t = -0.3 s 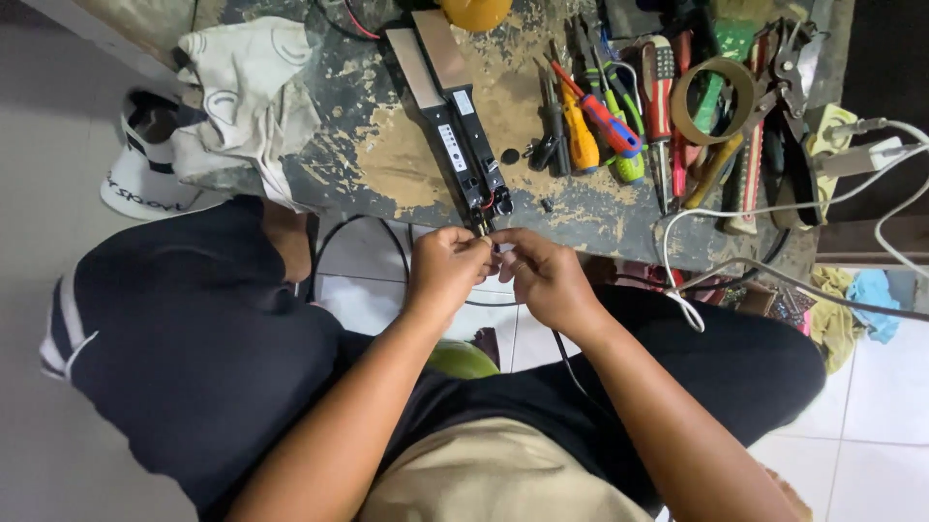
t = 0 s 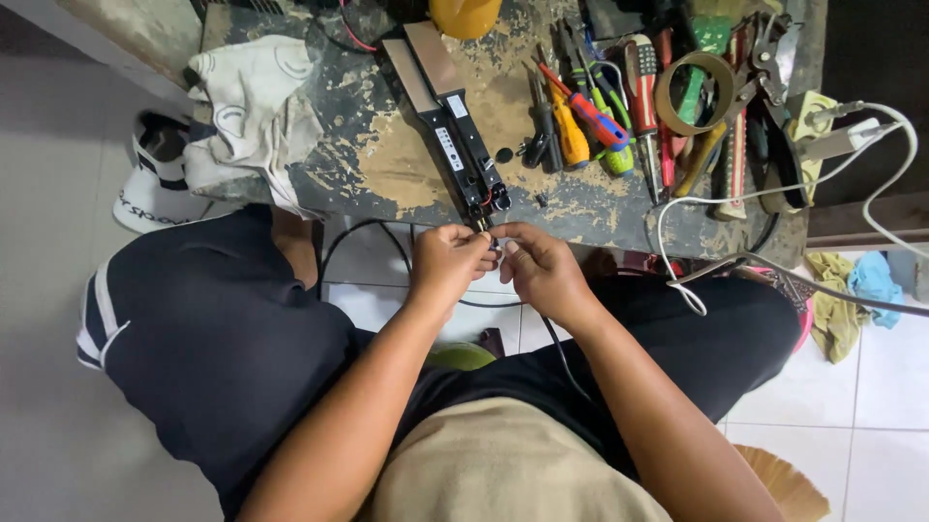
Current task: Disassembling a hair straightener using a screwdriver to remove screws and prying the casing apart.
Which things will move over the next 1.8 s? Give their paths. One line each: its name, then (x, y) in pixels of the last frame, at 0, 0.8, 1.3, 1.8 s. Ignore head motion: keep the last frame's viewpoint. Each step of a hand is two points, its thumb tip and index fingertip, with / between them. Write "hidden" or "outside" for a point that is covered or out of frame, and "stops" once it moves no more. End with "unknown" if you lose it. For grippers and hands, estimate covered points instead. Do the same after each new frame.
black power cord with swivel connector: (496, 251) (511, 252) (514, 263) (504, 240)
left hand: (488, 240)/(488, 243) (483, 258)/(502, 241) (490, 250)/(497, 241) (490, 250)/(493, 245)
right hand: (515, 246)/(494, 234) (517, 244)/(513, 238) (510, 277)/(521, 261) (515, 248)/(517, 241)

